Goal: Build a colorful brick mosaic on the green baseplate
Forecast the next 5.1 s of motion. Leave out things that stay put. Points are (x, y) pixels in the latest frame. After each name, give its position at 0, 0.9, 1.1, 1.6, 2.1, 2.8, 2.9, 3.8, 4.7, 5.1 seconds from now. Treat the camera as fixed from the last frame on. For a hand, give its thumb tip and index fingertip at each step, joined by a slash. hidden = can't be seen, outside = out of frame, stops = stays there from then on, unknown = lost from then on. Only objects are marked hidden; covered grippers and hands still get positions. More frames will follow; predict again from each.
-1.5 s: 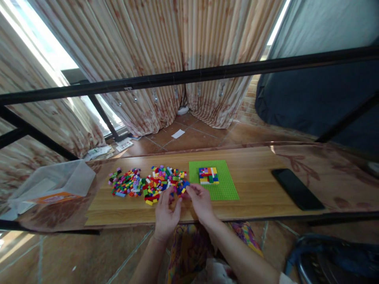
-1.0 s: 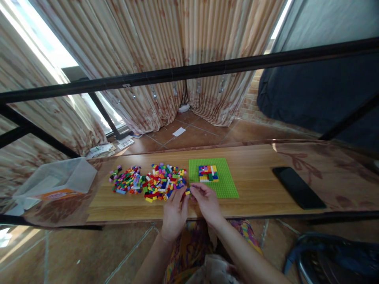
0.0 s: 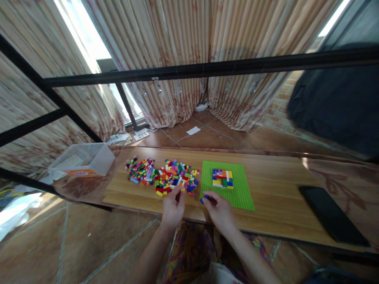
lime green brick: hidden hidden hidden hidden (204, 194) (217, 199) (219, 197) hidden hidden hidden
left hand: (184, 192)/(187, 190) (174, 189)/(173, 181) (160, 196)/(156, 185) (162, 196)/(161, 185) (194, 206)/(195, 191) (213, 204)/(218, 198) (215, 202)/(219, 197) (219, 182)/(221, 175) (220, 182)/(220, 178) (219, 182)/(220, 179)
right hand: (204, 198)/(202, 194) (186, 177)/(186, 173) (186, 176)/(186, 176) (197, 180)/(196, 179) (204, 197)/(206, 191) (216, 202)/(215, 199) (219, 201)/(217, 196) (243, 191)/(242, 190) (232, 174)/(230, 168) (224, 176)/(227, 168)

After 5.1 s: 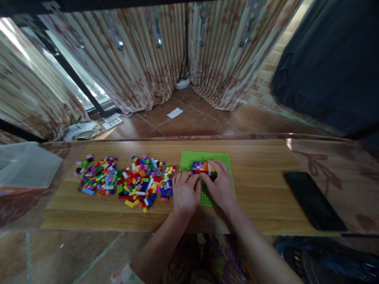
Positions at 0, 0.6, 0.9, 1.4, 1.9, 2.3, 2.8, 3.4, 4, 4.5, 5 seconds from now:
wide blue brick: hidden hidden (163, 201) (163, 201) (163, 201) (167, 195) (201, 203) (200, 183) stops
left hand: (199, 180)/(199, 176) (199, 184)/(201, 181) (195, 197)/(198, 186) (160, 215)/(164, 204) (138, 217)/(138, 204) (140, 214)/(135, 199) (150, 212)/(144, 197) (192, 206)/(190, 188) (199, 203)/(196, 186) stops
right hand: (204, 173)/(207, 162) (208, 172)/(210, 161) (224, 178)/(222, 167) (194, 205)/(200, 183) (194, 205)/(197, 185) (171, 195)/(167, 182) (200, 207)/(200, 193) (202, 190)/(197, 175) (211, 182)/(214, 168) (203, 180)/(212, 167) (203, 178)/(210, 166)

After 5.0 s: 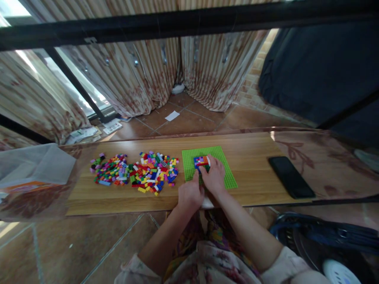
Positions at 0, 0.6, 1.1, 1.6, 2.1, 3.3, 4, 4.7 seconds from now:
small yellow brick: hidden (157, 194) (157, 194) (156, 194) (179, 194) (204, 173) stops
left hand: (200, 186)/(197, 170) (191, 214)/(194, 201) (172, 217)/(177, 205) (154, 205)/(156, 197) (171, 201)/(171, 192) (199, 183)/(202, 173) stops
right hand: (202, 165)/(207, 155) (207, 185)/(204, 180) (172, 185)/(171, 185) (156, 198)/(155, 195) (180, 194)/(175, 191) (208, 173)/(204, 172) (209, 171)/(205, 171) (209, 171)/(206, 166)

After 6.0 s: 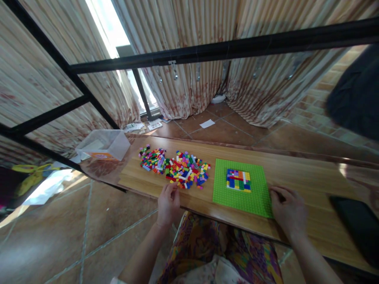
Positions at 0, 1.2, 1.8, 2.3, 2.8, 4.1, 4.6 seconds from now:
long red brick: hidden (168, 178) (225, 175) (230, 179) stops
left hand: (177, 190)/(179, 186) (167, 179)/(168, 179) (221, 181)/(223, 178) (229, 182)/(228, 178) (229, 180)/(229, 177) (230, 187)/(228, 177) (231, 187)/(228, 179)

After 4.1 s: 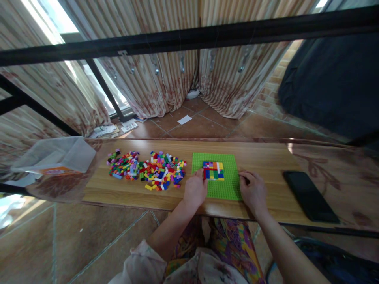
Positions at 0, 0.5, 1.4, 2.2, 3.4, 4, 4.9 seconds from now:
long red brick: (204, 174) (205, 174) (194, 170) (193, 168) (187, 176) stops
small pink-purple brick: hidden hidden hidden hidden (167, 167) (170, 164) (200, 194)
left hand: (205, 180)/(203, 171) (206, 181)/(203, 173) (195, 176)/(193, 171) (194, 168)/(195, 168) (177, 175)/(179, 171) (169, 165)/(171, 167) (203, 194)/(204, 192)
right hand: (242, 177)/(238, 175) (242, 177)/(238, 175) (242, 177)/(238, 175) (242, 176)/(238, 175) (242, 178)/(238, 176) (241, 178)/(238, 176) (205, 193)/(203, 191)

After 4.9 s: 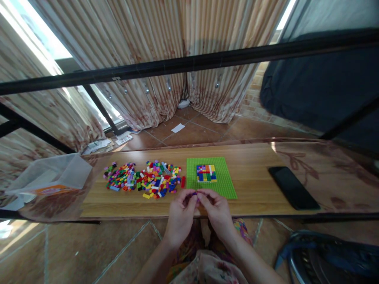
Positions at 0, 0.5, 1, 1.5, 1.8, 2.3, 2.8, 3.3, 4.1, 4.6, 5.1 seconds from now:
small pink-purple brick: (195, 196) (198, 199) (221, 192) (224, 185) (223, 176) (213, 175) stops
left hand: (197, 196)/(198, 194) (198, 197)/(199, 199) (171, 179)/(172, 179) (170, 174)/(170, 172) (193, 182)/(196, 179) (206, 188)/(209, 177) (206, 188)/(209, 177) (205, 188)/(212, 176) (204, 191)/(209, 175) (139, 194)/(138, 185) (136, 191)/(137, 183)
right hand: (198, 195)/(197, 193) (199, 196)/(198, 198) (223, 188)/(222, 188) (224, 182)/(222, 181) (221, 177)/(219, 174) (216, 177)/(212, 176) (216, 175)/(212, 176) (217, 173)/(215, 172) (220, 172)/(218, 172) (202, 197)/(199, 196) (181, 192)/(177, 191)

